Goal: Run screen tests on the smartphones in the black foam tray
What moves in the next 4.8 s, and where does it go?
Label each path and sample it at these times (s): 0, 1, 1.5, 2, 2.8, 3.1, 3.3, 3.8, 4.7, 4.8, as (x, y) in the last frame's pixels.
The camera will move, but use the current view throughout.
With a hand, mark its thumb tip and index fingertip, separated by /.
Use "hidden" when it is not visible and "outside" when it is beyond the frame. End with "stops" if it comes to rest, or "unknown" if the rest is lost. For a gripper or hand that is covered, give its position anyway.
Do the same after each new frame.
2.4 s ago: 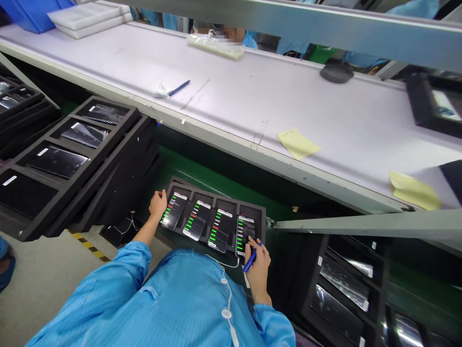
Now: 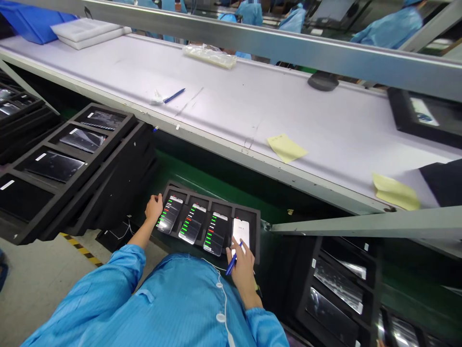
blue pen: (233, 261) (233, 256) (240, 258) (245, 260) (242, 266) (244, 257) (244, 264) (243, 272) (235, 264) (237, 268)
right hand: (229, 252)/(229, 242) (229, 247)/(228, 238) (235, 248)/(236, 240) (241, 250)/(242, 242) (236, 255)/(238, 244) (240, 248)/(240, 240) (239, 252)/(239, 248) (238, 261)/(238, 250) (231, 252)/(231, 242) (232, 256)/(232, 246)

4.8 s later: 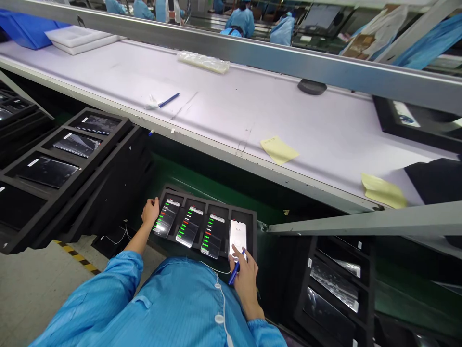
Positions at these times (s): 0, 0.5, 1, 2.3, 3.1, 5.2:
blue pen: (235, 270) (247, 270) (251, 270) (249, 261) (250, 265) (262, 264)
white earphone cable: (218, 271) (218, 271) (218, 271) (218, 271) (222, 280) (181, 251)
left hand: (156, 198)/(156, 203) (156, 198)/(156, 203) (156, 198)/(156, 203) (156, 198)/(156, 202) (227, 270)/(225, 271) (154, 214)/(152, 228)
right hand: (230, 258)/(230, 248) (242, 258)/(242, 252) (247, 259)/(248, 258) (241, 252)/(248, 251) (245, 258)/(245, 254) (253, 251)/(257, 258)

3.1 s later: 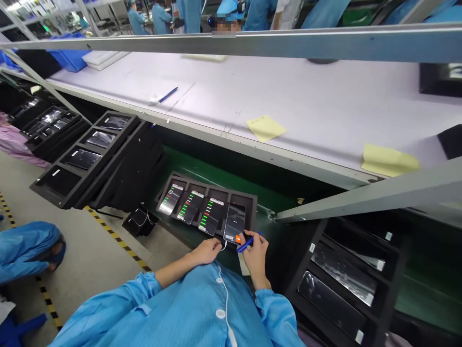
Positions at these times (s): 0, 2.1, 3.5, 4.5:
black foam tray of phones: (206, 210) (207, 214) (282, 263) (352, 265)
blue pen: (246, 244) (259, 245) outside (263, 262)
white earphone cable: (219, 255) (184, 228) (206, 277) hidden
left hand: (223, 247)/(223, 249) (163, 196)/(161, 208) (203, 249)/(210, 238) unknown
right hand: (241, 237)/(243, 235) (250, 232)/(257, 240) (408, 336)/outside (253, 247)/(260, 253)

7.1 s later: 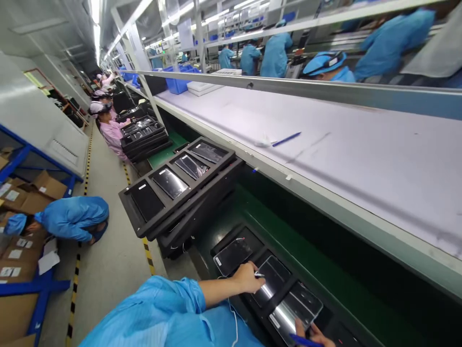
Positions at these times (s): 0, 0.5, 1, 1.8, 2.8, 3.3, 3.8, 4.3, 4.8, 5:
blue pen: (306, 341) hidden hidden outside outside outside outside outside (284, 320) (283, 319)
white earphone cable: (232, 308) (230, 302) (226, 311) outside outside (253, 343) stops
left hand: (263, 284)/(259, 274) (259, 285)/(255, 285) (258, 289)/(255, 299) outside outside (236, 269)/(237, 253) (239, 255)/(238, 239) (255, 271)/(258, 252) (264, 284)/(279, 274) (263, 284)/(281, 278)

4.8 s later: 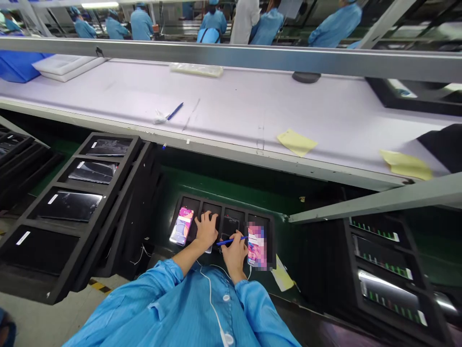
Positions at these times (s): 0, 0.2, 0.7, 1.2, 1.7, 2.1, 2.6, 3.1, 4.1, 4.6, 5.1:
blue pen: (230, 241) (229, 241) (260, 269) (236, 257) (214, 253) (264, 267) (265, 255) (268, 246) (234, 266) (252, 250) (227, 244)
left hand: (212, 230)/(216, 216) (211, 230)/(218, 218) (206, 239)/(210, 234) (196, 235)/(196, 229) (194, 231)/(193, 217) (212, 238)/(211, 222) (182, 222)/(180, 214) (188, 229)/(188, 221) (207, 255)/(205, 237) (200, 242)/(196, 225) (187, 230)/(181, 217)
right hand: (224, 240)/(229, 239) (224, 240)/(229, 238) (251, 260)/(255, 263) (234, 247)/(233, 242) (211, 243)/(209, 237) (257, 254)/(257, 254) (261, 246)/(263, 249) (261, 238)/(262, 240) (228, 256)/(226, 252) (247, 243)/(249, 240) (221, 237)/(222, 230)

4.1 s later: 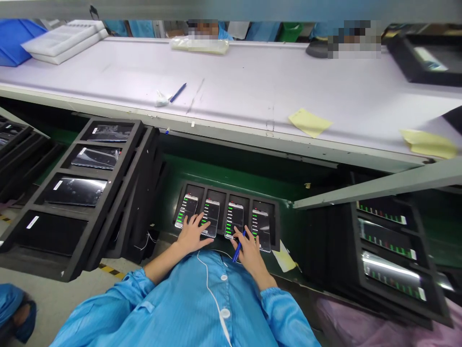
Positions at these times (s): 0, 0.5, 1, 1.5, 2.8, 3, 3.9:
blue pen: (238, 250) (257, 235) (232, 229) (227, 226) (243, 236) (237, 230) (274, 247)
left hand: (212, 240)/(210, 223) (205, 228)/(201, 211) (192, 216)/(186, 204) (192, 214)/(186, 202) (176, 204)/(180, 206) (176, 205)/(180, 207) (175, 209)/(178, 211)
right hand: (233, 241)/(231, 237) (252, 228)/(253, 225) (226, 223)/(226, 216) (222, 220)/(222, 216) (238, 230)/(238, 229) (234, 223)/(233, 221) (263, 239)/(272, 239)

